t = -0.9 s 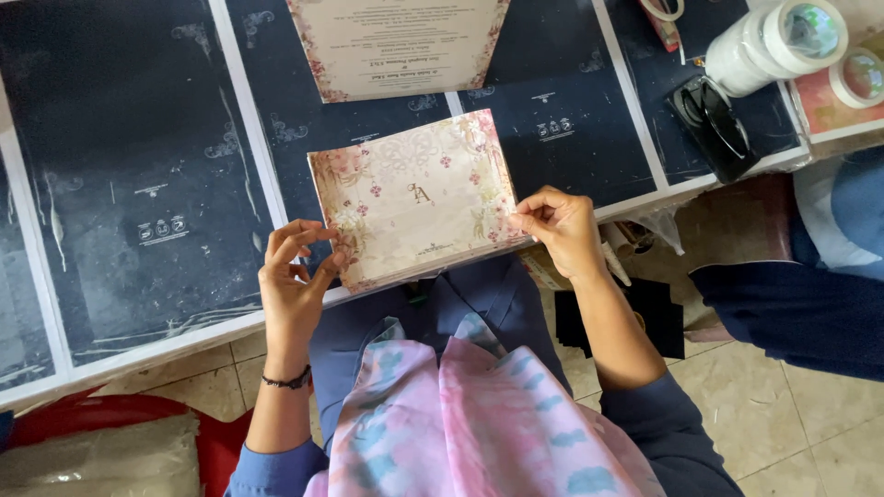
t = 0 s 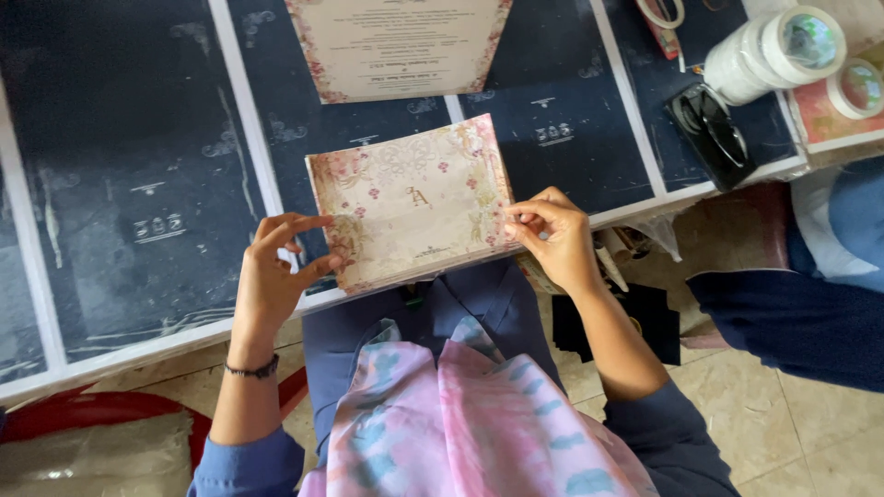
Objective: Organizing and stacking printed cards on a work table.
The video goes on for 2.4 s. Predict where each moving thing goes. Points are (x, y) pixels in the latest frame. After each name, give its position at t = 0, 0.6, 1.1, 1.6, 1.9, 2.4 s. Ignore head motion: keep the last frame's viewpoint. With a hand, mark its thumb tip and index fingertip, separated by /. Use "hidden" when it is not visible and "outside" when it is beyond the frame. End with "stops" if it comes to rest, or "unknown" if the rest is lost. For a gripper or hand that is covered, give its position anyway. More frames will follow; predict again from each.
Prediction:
floral text card with brown back: (401, 41) (401, 41) (401, 41) (401, 49) (402, 53) (416, 201)
left hand: (341, 256)/(326, 222) (327, 227)/(320, 189) (325, 223)/(321, 186) (310, 226)/(317, 214) (308, 224)/(315, 214) (309, 217)/(326, 200)
right hand: (506, 225)/(506, 209) (484, 191)/(481, 176) (465, 144)/(461, 127) (433, 28)/(439, 1) (442, 70)/(441, 69) (470, 234)/(479, 191)

